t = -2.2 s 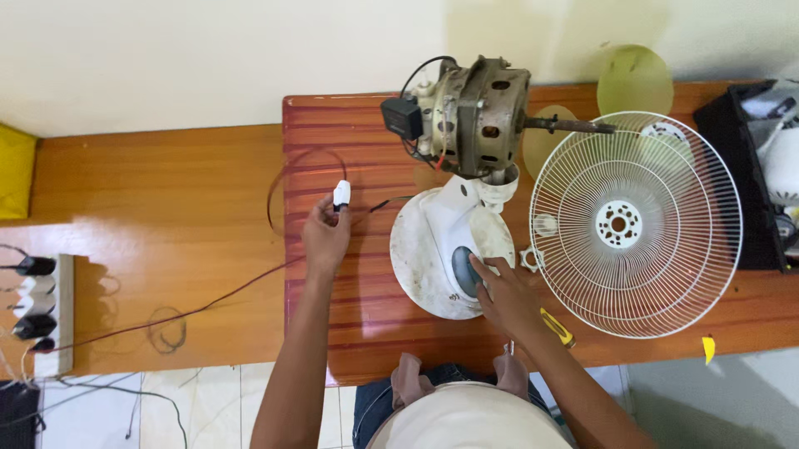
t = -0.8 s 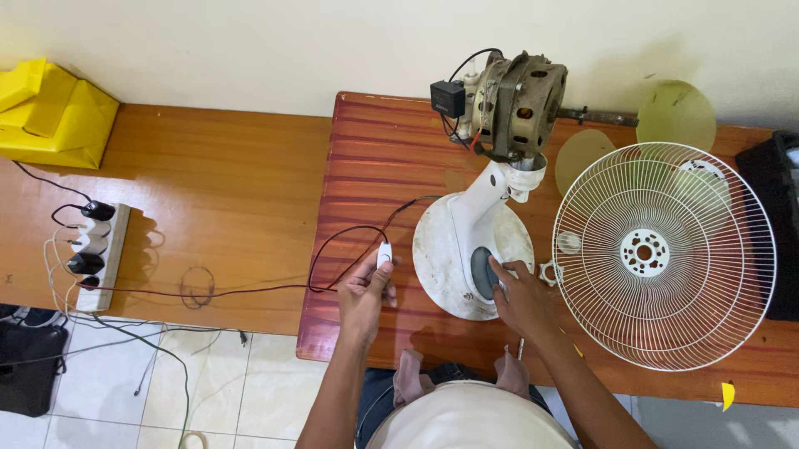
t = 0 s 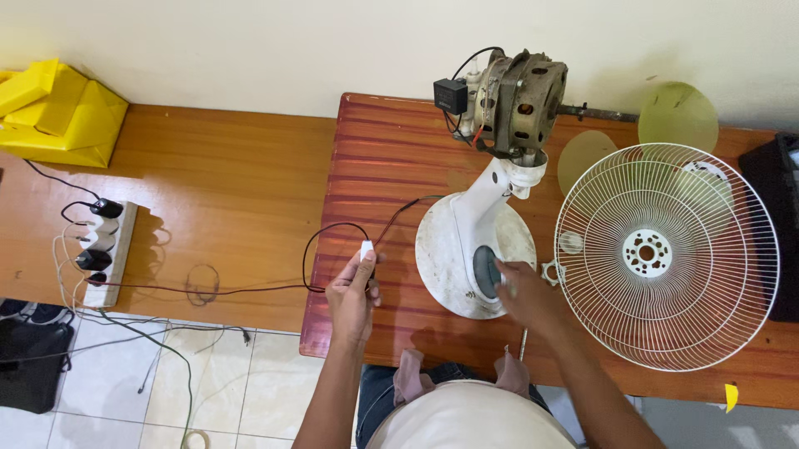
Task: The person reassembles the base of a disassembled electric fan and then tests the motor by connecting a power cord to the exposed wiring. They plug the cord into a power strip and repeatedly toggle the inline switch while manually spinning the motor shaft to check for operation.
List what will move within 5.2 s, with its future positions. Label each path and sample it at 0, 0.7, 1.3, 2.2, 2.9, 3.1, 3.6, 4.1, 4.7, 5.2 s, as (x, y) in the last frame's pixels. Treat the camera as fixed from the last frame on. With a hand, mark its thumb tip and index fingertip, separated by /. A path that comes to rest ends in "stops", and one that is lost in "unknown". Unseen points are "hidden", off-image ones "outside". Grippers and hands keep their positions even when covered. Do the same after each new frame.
white plug with red-black power cord: (367, 251) (375, 251) (373, 249) (382, 251) (391, 259) (393, 254) (429, 272) (432, 265) (435, 265) (442, 271)
left hand: (369, 255)/(380, 255) (379, 257)/(385, 250) (377, 258)/(383, 250) (386, 261)/(390, 251) (398, 270)/(396, 253) (401, 264)/(398, 247) (428, 289)/(424, 253) (384, 279)/(389, 265) (390, 283)/(396, 270) (327, 251)/(316, 242)
right hand: (496, 284)/(496, 260) (615, 115)/(618, 107) (614, 129)/(623, 116) (497, 280)/(491, 271) (501, 276)/(488, 258) (500, 276)/(483, 258) (451, 270)/(439, 261) stops

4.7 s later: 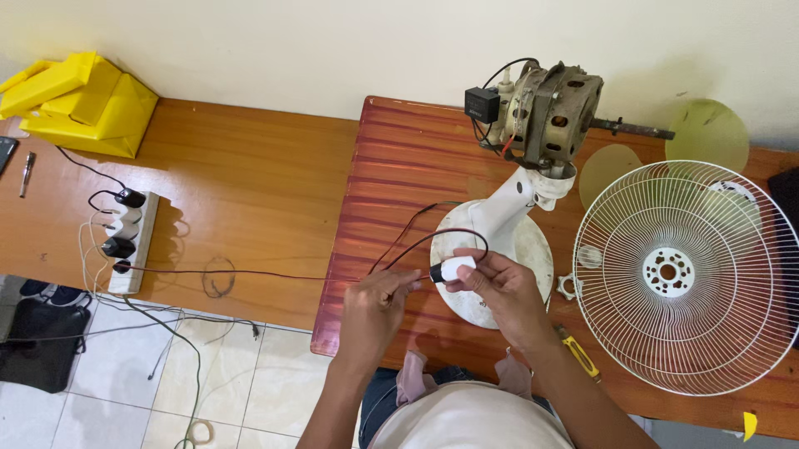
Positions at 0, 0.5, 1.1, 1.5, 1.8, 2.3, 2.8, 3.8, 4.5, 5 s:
white plug with red-black power cord: (456, 268) (462, 274) (481, 255) (475, 262) (442, 285) (294, 232) (402, 319) (424, 309) (409, 280) (410, 280)
left hand: (410, 283)/(416, 270) (349, 249)/(339, 240) (434, 270)/(432, 273) (471, 357)/(487, 350) (444, 318)/(413, 258) (303, 248)/(290, 232) (429, 349)/(429, 294) (419, 319)/(427, 295) (414, 290)/(413, 274) (416, 291)/(414, 275)
right hand: (465, 272)/(456, 257) (466, 274)/(458, 260) (492, 254)/(485, 239) (468, 273)/(471, 250) (440, 298)/(432, 262) (438, 300)/(426, 294) (467, 285)/(448, 278) (485, 266)/(483, 248) (577, 224)/(561, 235) (647, 121)/(646, 116)

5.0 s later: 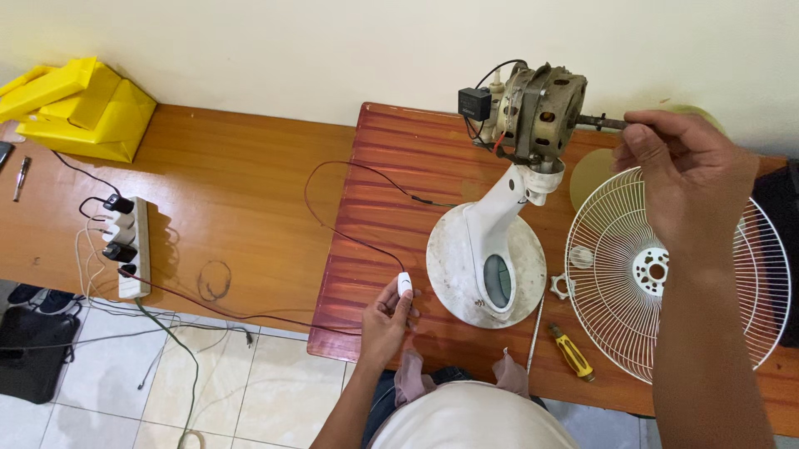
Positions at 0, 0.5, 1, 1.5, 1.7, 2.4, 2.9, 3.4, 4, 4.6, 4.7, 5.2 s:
white plug with red-black power cord: (404, 283) (404, 281) (411, 278) (443, 261) (441, 260) (433, 269) (433, 271) (435, 273) (438, 272) (443, 276) (445, 275) (452, 274)
white fan with exposed metal motor: (534, 112) (535, 111) (536, 114) (536, 114) (536, 114) (535, 115) (535, 114) (536, 114) (551, 127) (547, 139) stops
left hand: (411, 294)/(408, 278) (410, 292)/(408, 276) (417, 288)/(416, 272) (447, 274)/(444, 252) (446, 273)/(444, 251) (439, 277)/(441, 264) (440, 277)/(441, 264) (441, 279)/(442, 266) (445, 280)/(445, 266) (449, 284)/(450, 274) (450, 282)/(453, 273) (456, 279)/(459, 270)
right hand: (630, 127)/(630, 122) (631, 122)/(632, 141) (667, 122)/(642, 180) (513, 265)/(509, 281) (504, 252)/(491, 257) (646, 125)/(638, 154) (633, 132)/(637, 127) (634, 138)/(636, 138) (650, 180)/(651, 169) (565, 250)/(559, 249) (519, 291)/(514, 279) (505, 293)/(503, 277)

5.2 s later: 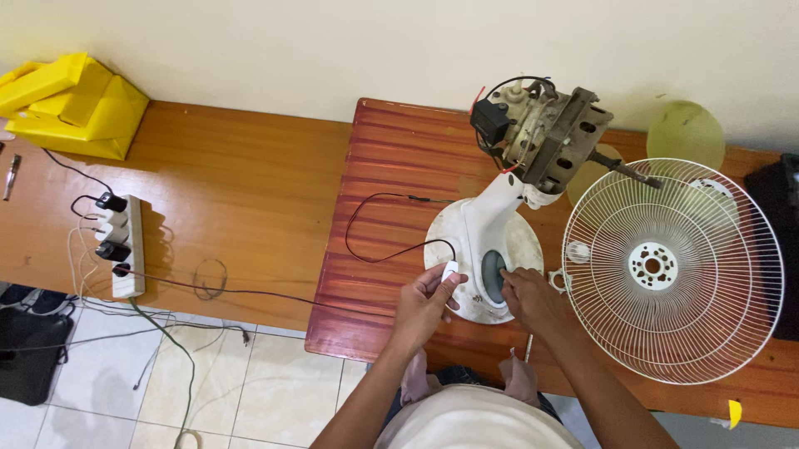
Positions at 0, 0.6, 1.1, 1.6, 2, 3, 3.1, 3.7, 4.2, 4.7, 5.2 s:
white plug with red-black power cord: (451, 271) (453, 244) (452, 244) (446, 250) (446, 249) (446, 271) (448, 275) (441, 292) stops
white fan with exposed metal motor: (552, 136) (552, 136) (552, 136) (549, 136) (549, 134) (554, 146) (551, 146) (546, 144) (533, 147) (529, 145) (526, 144)
left hand: (455, 276)/(458, 267) (459, 249)/(460, 239) (458, 250)/(459, 238) (452, 256)/(456, 245) (452, 256)/(454, 244) (452, 272)/(440, 263) (446, 264)/(436, 255) (468, 192)/(462, 174) (448, 167)/(450, 164) (453, 161)/(438, 145) (452, 140)/(448, 132)
right hand: (504, 289)/(502, 274) (507, 293)/(503, 280) (511, 278)/(509, 267) (639, 178)/(647, 173) (644, 172)/(649, 166) (637, 138)/(637, 122) (634, 138)/(637, 123) (630, 135)/(629, 119) (538, 105)/(537, 77) (497, 115)/(494, 91) (487, 104)/(489, 94)

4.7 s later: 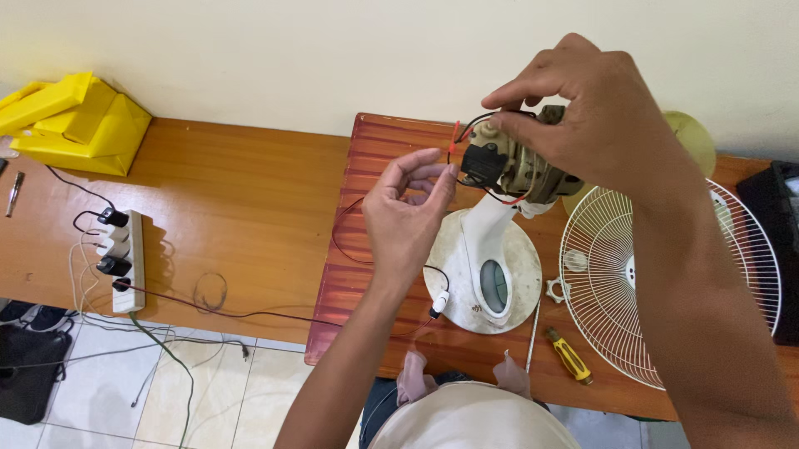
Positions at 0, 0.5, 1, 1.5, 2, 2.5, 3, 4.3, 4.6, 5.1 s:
white fan with exposed metal motor: (526, 155) (523, 154) (520, 154) (521, 154) (533, 147) (537, 141) stops
left hand: (451, 171)/(436, 156) (451, 151)/(446, 143) (439, 143)/(449, 144) (436, 142)/(445, 143) (452, 168)/(453, 163) (486, 153)/(465, 104) (493, 138)/(480, 103) (445, 253)/(438, 251) (440, 299)/(432, 287) (438, 307)/(441, 294)
right hand: (494, 127)/(491, 103) (484, 116)/(486, 107) (481, 112)/(485, 99) (488, 131)/(489, 121) (570, 90)/(565, 82) (619, 164)/(616, 168) (612, 180)/(616, 185) (634, 191)/(598, 220) (522, 269)/(520, 267) (508, 284)/(510, 274)

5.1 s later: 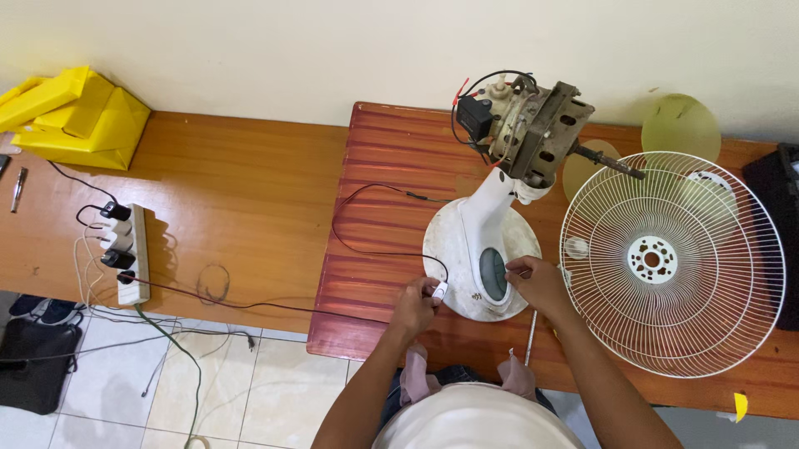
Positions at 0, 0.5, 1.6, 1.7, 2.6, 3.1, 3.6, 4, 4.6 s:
white plug with red-black power cord: (439, 291) (439, 292) (461, 258) (460, 257) (462, 258) (456, 257) (463, 257) stops
left hand: (436, 301)/(439, 288) (435, 302)/(438, 289) (451, 288)/(449, 284) (451, 287)/(450, 282) (461, 285)/(452, 291) (444, 287)/(449, 295) (446, 288)/(452, 290) (449, 285)/(452, 286) (453, 279)/(458, 283)
right hand: (506, 277)/(508, 267) (506, 276)/(508, 270) (453, 266)/(453, 258) (453, 266)/(452, 258) (457, 269)/(454, 257) (449, 267)/(448, 257) (459, 262)/(453, 250) (455, 268)/(456, 252) (460, 263)/(462, 246)

